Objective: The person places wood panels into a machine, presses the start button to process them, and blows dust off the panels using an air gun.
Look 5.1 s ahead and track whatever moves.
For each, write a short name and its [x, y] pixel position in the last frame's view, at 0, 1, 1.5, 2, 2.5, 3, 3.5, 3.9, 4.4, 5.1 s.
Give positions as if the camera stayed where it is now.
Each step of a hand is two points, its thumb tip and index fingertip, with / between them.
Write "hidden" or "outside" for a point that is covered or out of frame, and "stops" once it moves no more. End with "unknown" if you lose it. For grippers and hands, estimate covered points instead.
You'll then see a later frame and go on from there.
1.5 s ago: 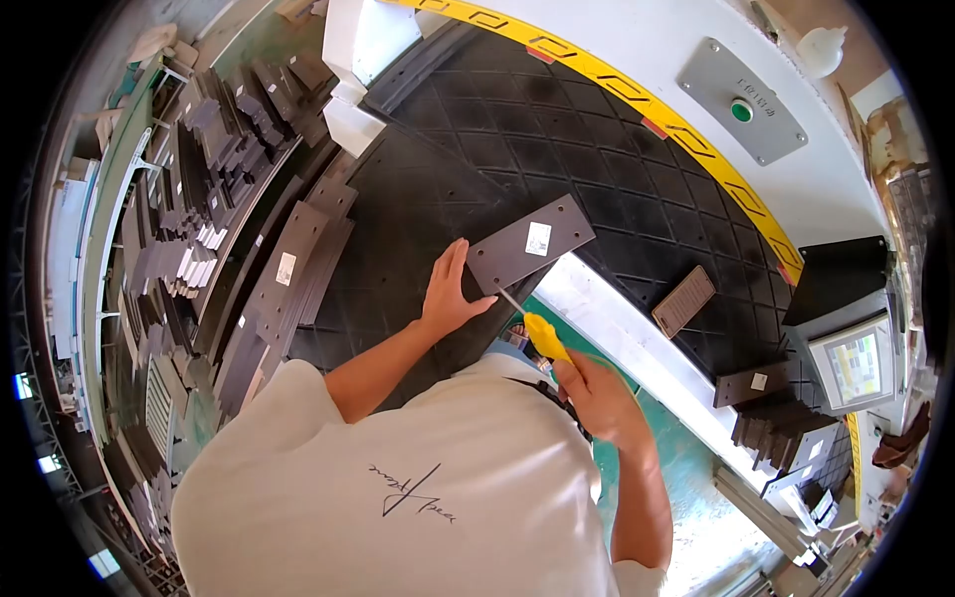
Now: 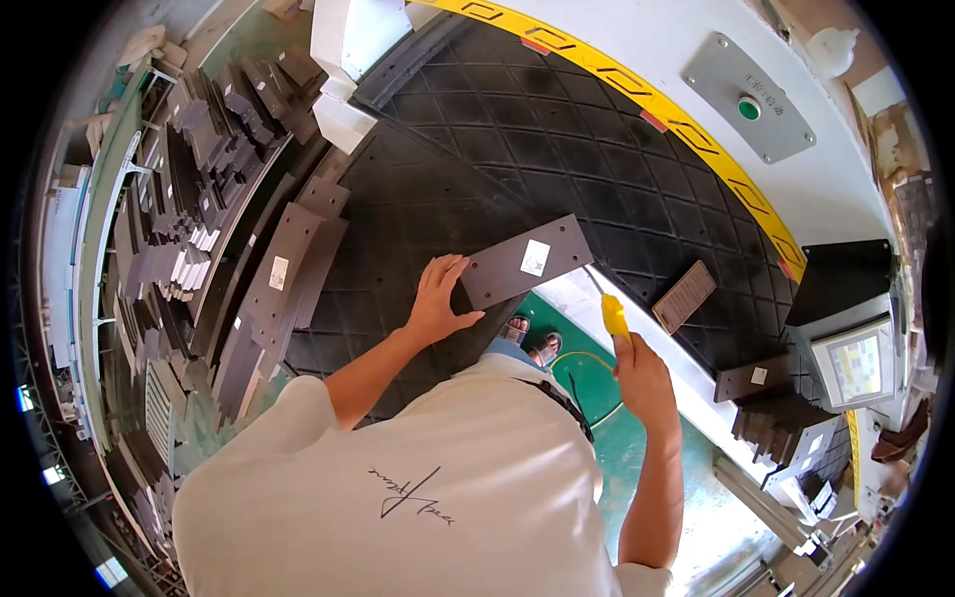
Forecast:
dark wood panel with white label: [527, 261] [543, 187] [535, 102] [534, 70] [532, 69] [532, 72] stops
yellow air gun: [613, 315] [577, 298] [597, 281] [589, 283] [695, 242] [711, 233] [585, 288] [623, 405] [601, 443] [650, 457]
left hand: [476, 313]/[467, 261] [504, 247]/[473, 202] [526, 150]/[492, 116] [534, 101]/[504, 74] [535, 102]/[502, 72] [534, 101]/[502, 71] [536, 101]/[500, 71] [661, 248]/[661, 235] [683, 290]/[671, 277] [675, 290]/[670, 279]
right hand: [625, 337]/[623, 349] [596, 325]/[593, 335] [589, 331]/[577, 306] [578, 331]/[572, 309] [639, 291]/[660, 249] [651, 281]/[678, 237] [567, 321]/[566, 315] [608, 444]/[603, 429] [588, 464]/[591, 460] [630, 488]/[629, 461]

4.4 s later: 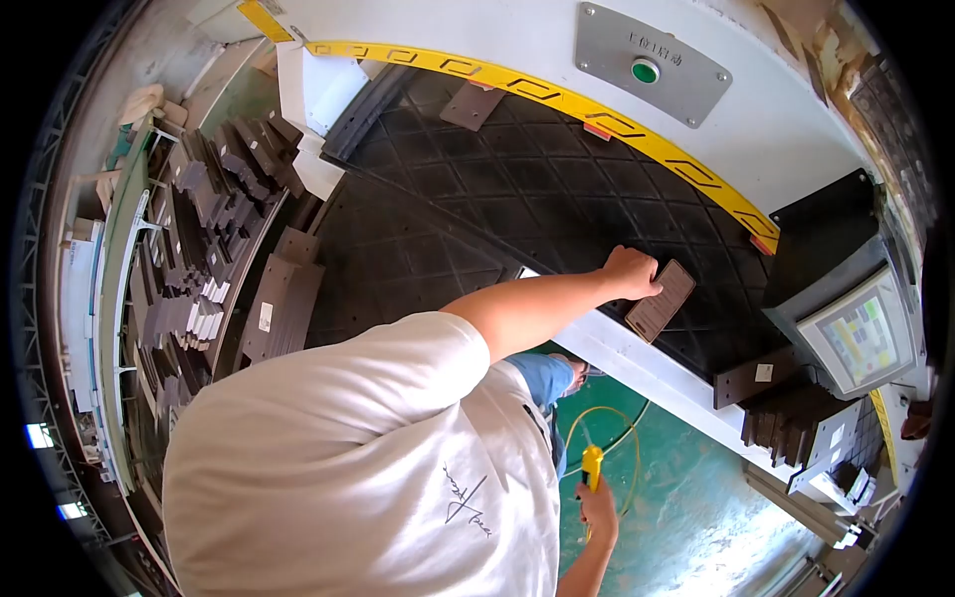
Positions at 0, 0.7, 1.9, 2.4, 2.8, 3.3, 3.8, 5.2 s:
yellow air gun: [592, 464] [635, 476] [571, 461] [549, 456] [552, 455] [552, 456] [655, 496] [615, 473]
left hand: [658, 293]/[644, 282] [649, 295]/[644, 284] [649, 298]/[642, 284] [643, 309]/[641, 287] [645, 312]/[642, 287] [646, 304]/[644, 286] [642, 307]/[645, 287] [651, 299]/[647, 286]
right hand: [579, 487]/[584, 482] [612, 510]/[612, 481] [566, 486]/[554, 470] [541, 482]/[542, 464] [542, 480]/[540, 463] [542, 482]/[544, 462] [648, 517]/[634, 503] [617, 496]/[594, 478]

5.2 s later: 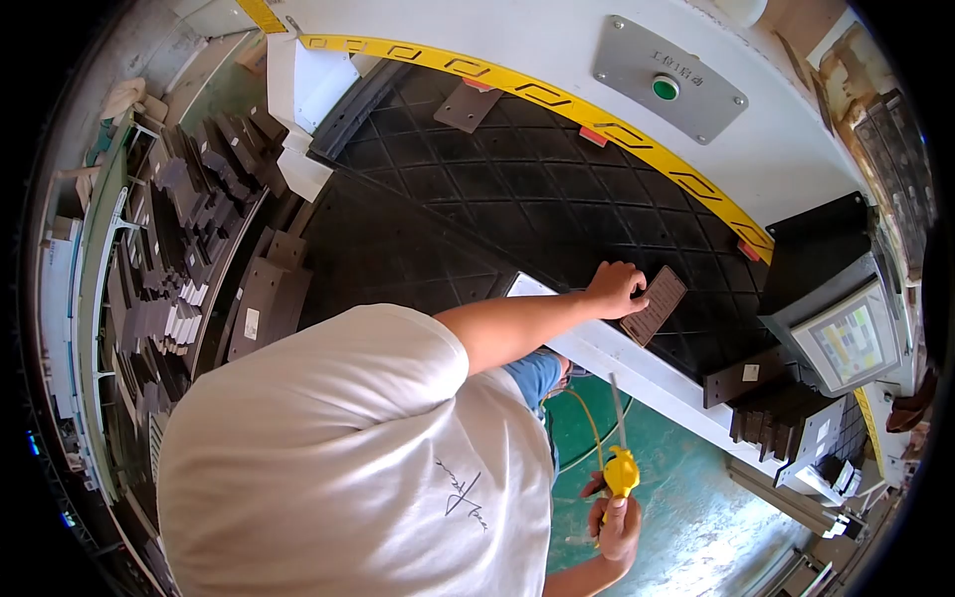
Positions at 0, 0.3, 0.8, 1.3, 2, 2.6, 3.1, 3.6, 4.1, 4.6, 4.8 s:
dark wood panel with white label: [469, 106] [469, 106] [473, 101] [498, 140] [492, 171] [486, 193] [486, 190] [486, 192] [486, 191] [481, 178] [457, 142]
yellow air gun: [621, 475] [610, 447] [584, 453] [600, 380] [556, 334] [562, 336] [622, 468] [547, 398] [563, 343] [577, 347] [566, 359]
left hand: [645, 304]/[640, 291] [570, 212]/[573, 217] [478, 127]/[457, 114] [452, 165]/[470, 124] [527, 220]/[511, 184] [497, 256]/[500, 216] [496, 257]/[495, 211] [495, 259]/[495, 212] [495, 259]/[495, 212] [483, 235]/[485, 205] [447, 191]/[433, 165]
right hand: [626, 496]/[599, 480] [614, 464]/[588, 457] [601, 464]/[574, 466] [587, 425]/[572, 379] [566, 353]/[546, 361] [555, 359]/[543, 364] [613, 502]/[634, 478] [561, 423]/[565, 407] [549, 369]/[538, 376] [553, 388]/[553, 354] [548, 399]/[545, 366]

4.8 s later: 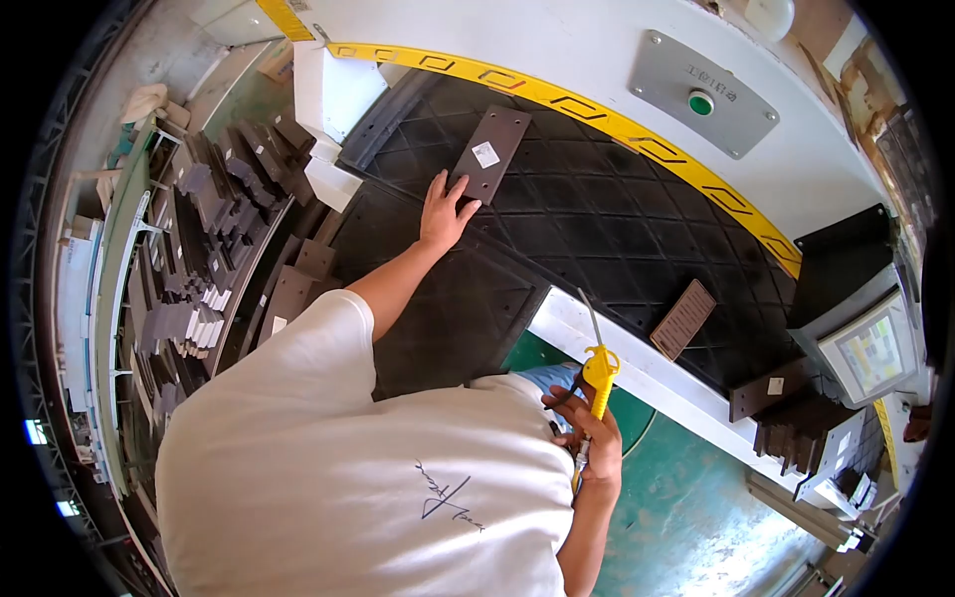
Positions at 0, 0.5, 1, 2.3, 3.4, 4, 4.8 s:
dark wood panel with white label: [489, 154] [490, 125] [500, 112] stops
yellow air gun: [600, 373] [591, 367] [588, 353] [610, 264] [570, 305] [697, 514] [681, 477]
left hand: [479, 203]/[464, 177] [494, 171]/[463, 148] [503, 142]/[468, 116] [503, 143]/[465, 115] [494, 180]/[475, 157] [519, 223]/[512, 193] [673, 322]/[666, 303]
right hand: [582, 414]/[577, 380] [574, 405]/[570, 377] [569, 390]/[563, 371] [565, 329]/[572, 277] [562, 349]/[562, 325] [693, 543]/[696, 528] [646, 512]/[641, 477]

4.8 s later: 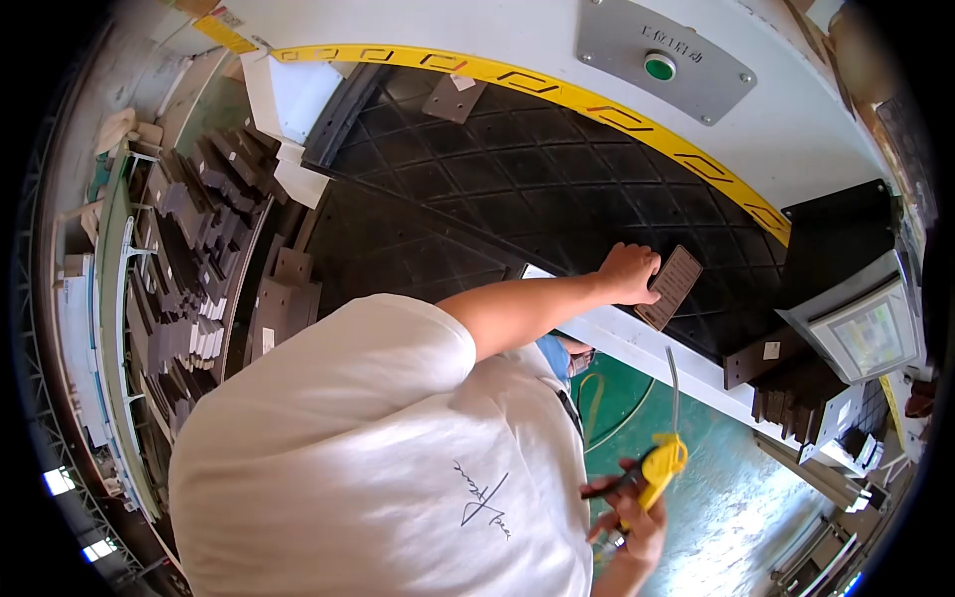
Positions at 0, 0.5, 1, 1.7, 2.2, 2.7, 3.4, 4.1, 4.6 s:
yellow air gun: [662, 464] [645, 435] [606, 398] [572, 392] [579, 394] [583, 399] [580, 398] [607, 420] [600, 456]
left hand: [657, 292]/[650, 272] [650, 224]/[648, 238] [649, 287]/[644, 270] [653, 299]/[649, 281] [652, 297]/[647, 281] [662, 288]/[648, 280] [649, 307]/[649, 277] [661, 293]/[647, 281] [468, 119]/[438, 105]
right hand: [625, 501]/[623, 462] [661, 465]/[615, 437] [612, 429]/[582, 414] [578, 424]/[567, 407] [588, 429]/[573, 407] [586, 433]/[578, 405] [587, 433]/[573, 406] [617, 449]/[597, 429] [629, 473]/[606, 468]

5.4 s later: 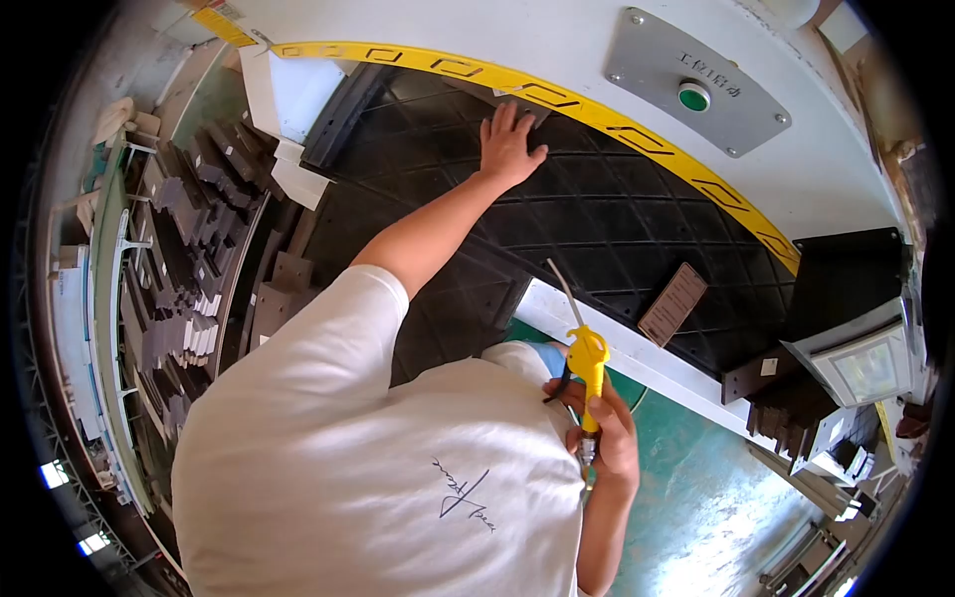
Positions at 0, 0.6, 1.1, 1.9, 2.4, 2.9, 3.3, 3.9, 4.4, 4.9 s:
dark wood panel with white label: [510, 101] [508, 125] [513, 176] [528, 229] [540, 227] [755, 405] [851, 439] [839, 428] stops
yellow air gun: [588, 360] [609, 345] [542, 328] [596, 302] [598, 388] [638, 506] [645, 500] [649, 471] [644, 363] [643, 369]
dark wood panel with white label: [269, 313] [269, 313] [269, 313] [269, 313] [269, 313] [269, 313] [269, 313] [269, 313] [266, 348] [411, 272]
left hand: [543, 149]/[529, 113] [540, 182]/[530, 147] [502, 237]/[487, 195] [504, 296]/[496, 245] [513, 286]/[504, 229] [679, 420]/[730, 376] [822, 460]/[849, 421] [612, 402]/[624, 385] [286, 366]/[254, 340] [426, 306]/[399, 263]
right hand: [598, 394]/[575, 367] [606, 369]/[584, 359] [542, 360]/[547, 343] [587, 338]/[599, 318] [597, 426]/[596, 410] [612, 535]/[618, 503] [620, 522]/[631, 492] [636, 503]/[632, 472] [654, 380]/[651, 360] [647, 398]/[655, 374]

